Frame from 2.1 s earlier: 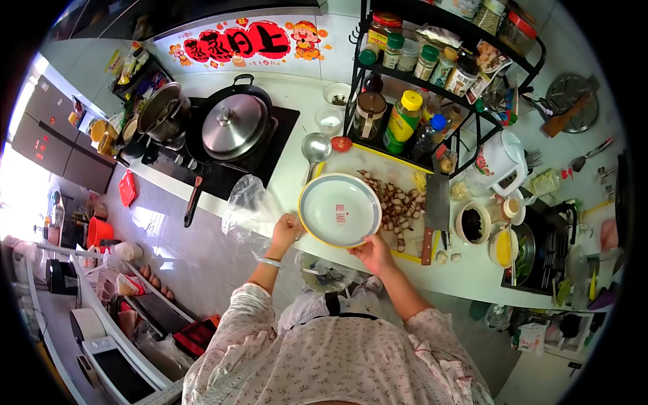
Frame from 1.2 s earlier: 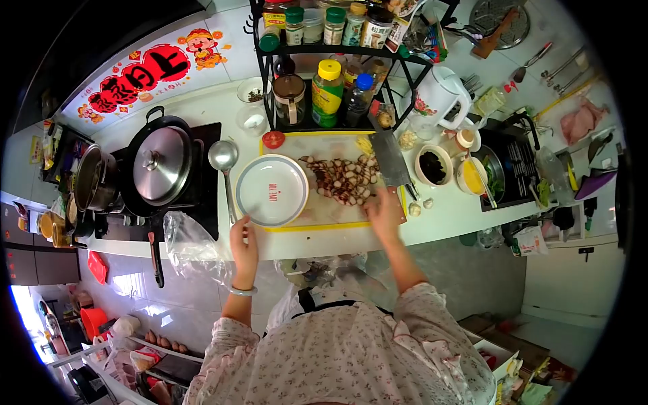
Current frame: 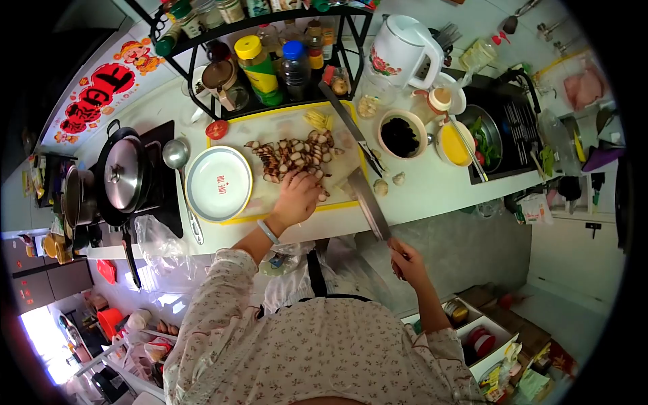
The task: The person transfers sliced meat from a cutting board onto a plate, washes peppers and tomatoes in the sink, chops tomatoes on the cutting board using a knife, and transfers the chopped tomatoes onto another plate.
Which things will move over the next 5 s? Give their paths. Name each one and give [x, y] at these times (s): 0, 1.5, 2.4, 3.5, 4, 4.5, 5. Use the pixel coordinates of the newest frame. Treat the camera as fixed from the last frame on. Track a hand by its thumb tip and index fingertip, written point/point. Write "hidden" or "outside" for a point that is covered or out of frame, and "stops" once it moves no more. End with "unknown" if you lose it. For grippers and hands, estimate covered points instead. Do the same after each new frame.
cleaver with wooden handle: [371, 208] [415, 193] [352, 170] [334, 173] [305, 169] [239, 177] [232, 160]
pile of sliced meat: [296, 156] [292, 159] [301, 158] [299, 150] [275, 147] [221, 167] [220, 173]
left hand: [308, 180]/[313, 173] [326, 166]/[327, 159] [289, 164]/[275, 145] [292, 173]/[288, 141] [265, 178]/[248, 144] [216, 190]/[197, 165] [202, 181]/[188, 168]
right hand: [384, 236]/[379, 226] [413, 225]/[411, 212] [349, 190]/[349, 178] [338, 177]/[335, 182] [315, 173]/[314, 180] [249, 177]/[254, 182] [255, 170]/[261, 166]

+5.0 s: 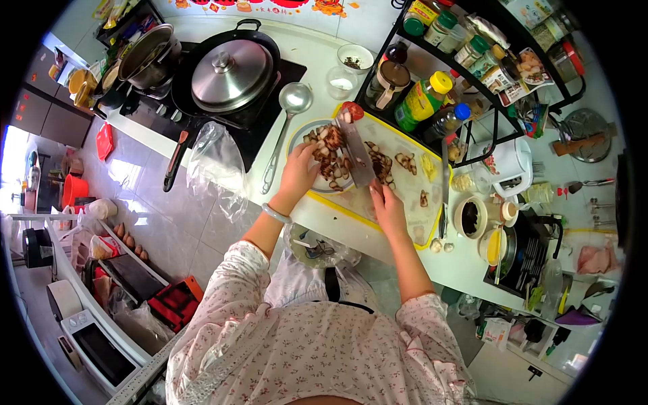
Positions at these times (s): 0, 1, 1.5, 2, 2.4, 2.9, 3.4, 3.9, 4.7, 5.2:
cleaver with wooden handle: [357, 155] [421, 175] [416, 196] [421, 226] [405, 222] [382, 198] [394, 200] [346, 168] [395, 161] [392, 198]
left hand: [310, 149]/[309, 129] [372, 174]/[377, 153] [368, 142]/[369, 132] [371, 198]/[384, 180] [375, 197]/[383, 190] [365, 175]/[377, 146] [382, 172]/[398, 147] [323, 154]/[324, 117] [315, 143]/[319, 129] [344, 205]/[351, 186]
right hand: [364, 176]/[365, 175] [425, 197]/[432, 190] [431, 218]/[435, 209] [421, 248]/[416, 244] [399, 242]/[391, 244] [375, 214]/[371, 210] [387, 219]/[382, 217] [348, 189]/[344, 185] [411, 178]/[415, 167] [427, 202]/[424, 190]

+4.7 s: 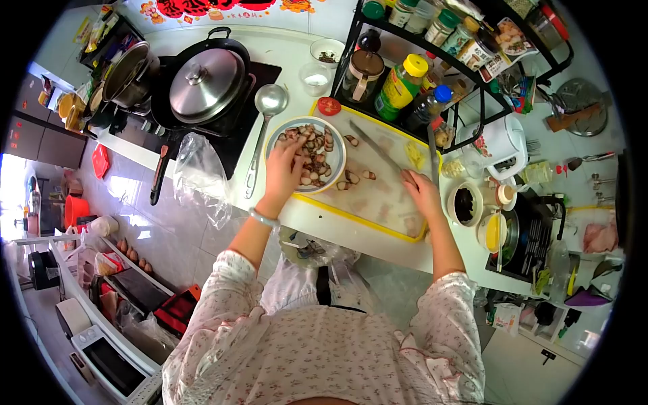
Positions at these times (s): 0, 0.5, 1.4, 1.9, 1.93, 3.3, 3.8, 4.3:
white plate with blue and yellow rim: [306, 154] [306, 154] [306, 154] [306, 154] [306, 154] [296, 160] [314, 205] [412, 364]
cleaver with wooden handle: [380, 152] [380, 190] [358, 211] [331, 163] [330, 162] [374, 195] stops
pile of sliced meat: [310, 153] [310, 153] [310, 153] [310, 153] [310, 153] [296, 159] [318, 206] [413, 366]
left hand: [291, 142]/[293, 127] [328, 202]/[333, 182] [336, 194]/[341, 171] [301, 152]/[294, 130] [299, 150]/[292, 128] [276, 166]/[285, 173] [286, 203]/[293, 199] [400, 344]/[396, 338]
right hand: [398, 168]/[401, 156] [417, 191]/[413, 179] [364, 232]/[357, 230] [341, 198]/[345, 185] [340, 197]/[343, 184] [358, 219]/[366, 210] [348, 252]/[355, 233] [397, 366]/[407, 350]

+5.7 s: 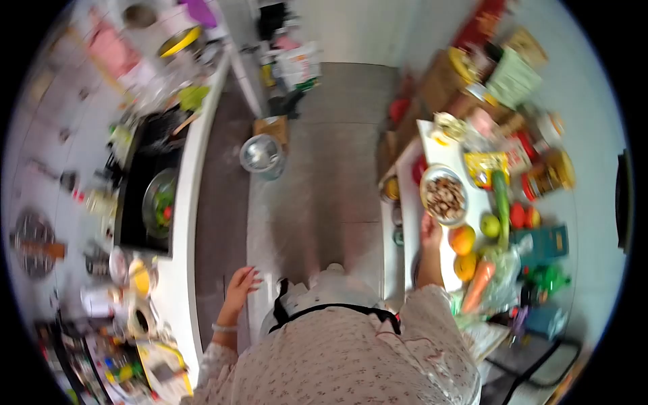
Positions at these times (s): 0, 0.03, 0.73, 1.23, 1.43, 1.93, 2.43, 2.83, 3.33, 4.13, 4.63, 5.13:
white plate with blue and yellow rim: [443, 194] [447, 194] [462, 182] hidden hidden hidden hidden hidden hidden hidden hidden hidden
pile of sliced meat: [443, 196] [447, 195] [462, 182] hidden hidden hidden hidden hidden hidden hidden hidden hidden
large whole tomato: [167, 213] [167, 213] [167, 213] [167, 213] [167, 213] [167, 213] [167, 213] [174, 198] [182, 183] [160, 176] [165, 172] [171, 174]
left hand: [242, 257]/[245, 253] [245, 257]/[248, 252] [243, 278]/[245, 274] [197, 319]/[200, 314] [177, 315]/[179, 309] [143, 223]/[143, 218] [148, 192]/[149, 188] [136, 178]/[139, 175] [166, 187]/[163, 189] [145, 183]/[153, 177] [152, 186]/[157, 182] [161, 187]/[159, 188]
right hand: [425, 201]/[423, 196] [426, 202]/[423, 197] [358, 199]/[354, 201] [196, 201]/[197, 202] [169, 200]/[170, 202] [143, 133]/[143, 136] [106, 138]/[108, 144] [102, 141]/[102, 143] [168, 176]/[166, 178] [142, 179]/[140, 179] [147, 174]/[151, 180] [153, 186]/[157, 183]

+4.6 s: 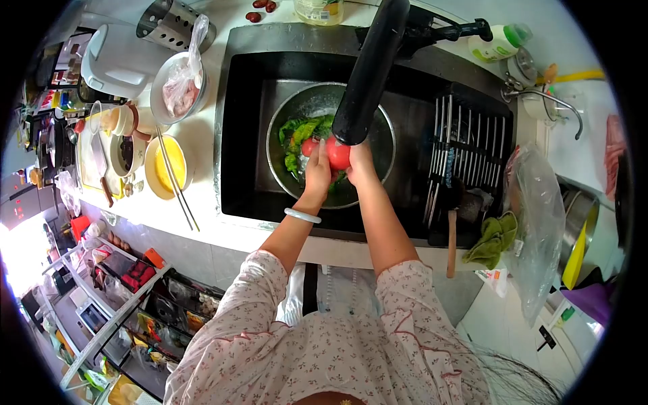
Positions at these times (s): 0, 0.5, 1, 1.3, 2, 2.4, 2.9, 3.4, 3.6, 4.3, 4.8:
large whole tomato: [338, 153] [336, 156] [359, 167] [363, 164] [335, 137] [331, 179] [361, 193] [361, 218] [341, 231] [93, 163] [89, 156]
small whole tomato: [309, 148] [309, 148] [317, 148] [322, 149] [305, 139] [321, 157] [349, 166] [341, 194] [318, 205] [88, 158] [83, 148]
black faucet spout: [371, 71] [371, 71] [371, 71] [371, 71] [371, 71] [371, 71] [371, 71] [422, 47] [437, 33] stops
black faucet lever: [467, 30] [467, 30] [467, 30] [467, 30] [467, 30] [467, 30] [485, 31] [459, 38] stops
left hand: [312, 127]/[324, 130] [313, 139]/[313, 132] [308, 138]/[310, 128] [321, 132]/[316, 125] [275, 117]/[308, 116] [294, 140]/[320, 135] [308, 149]/[342, 150] [291, 176]/[333, 177] [260, 187]/[310, 194] [74, 156]/[82, 146] [75, 135]/[75, 141]
right hand: [342, 110]/[329, 116] [317, 124]/[326, 117] [360, 130]/[356, 132] [372, 129]/[360, 132] [340, 103]/[335, 103] [318, 178]/[320, 151] [427, 45]/[438, 11] [428, 50]/[442, 19] [402, 117]/[416, 92] [285, 188]/[298, 166] [306, 228]/[318, 210]

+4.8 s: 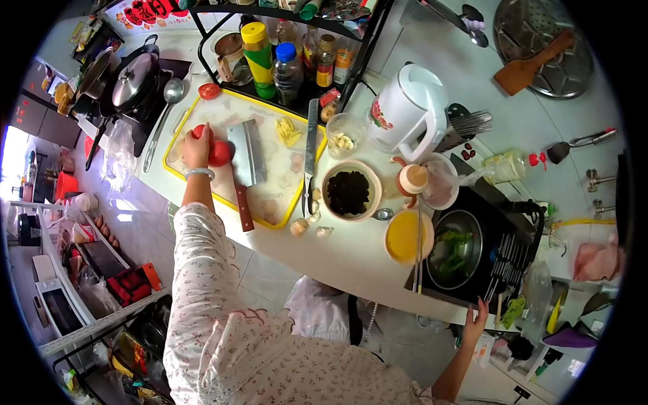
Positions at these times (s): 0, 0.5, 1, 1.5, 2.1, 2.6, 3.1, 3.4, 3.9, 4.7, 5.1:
small whole tomato: [200, 134] [194, 140] [187, 147] stops
tomato half: [210, 91] [206, 89] [213, 93] [386, 240] [429, 344] hidden hidden hidden hidden hidden hidden
bunch of green peppers: [453, 251] [453, 251] [453, 251] [453, 251] [453, 251] [453, 251] [437, 245] [440, 239] [434, 238] [448, 237] [436, 240]
left hand: [199, 108]/[182, 113] [206, 82]/[184, 69] [215, 89]/[194, 71] [382, 254]/[368, 182] [444, 347]/[465, 322] [430, 321]/[444, 295] [436, 305]/[445, 280] [439, 258]/[440, 235] [424, 235]/[416, 221] [435, 236]/[430, 220] [429, 237]/[414, 228]
right hand: [462, 293]/[471, 284] [452, 322]/[460, 314] [447, 318]/[457, 310] [469, 290]/[478, 280] [448, 333]/[441, 324] [476, 321]/[484, 317] [441, 249]/[450, 242] [423, 243]/[434, 228] [432, 238]/[438, 231] [449, 239]/[459, 226] [448, 234]/[448, 221]

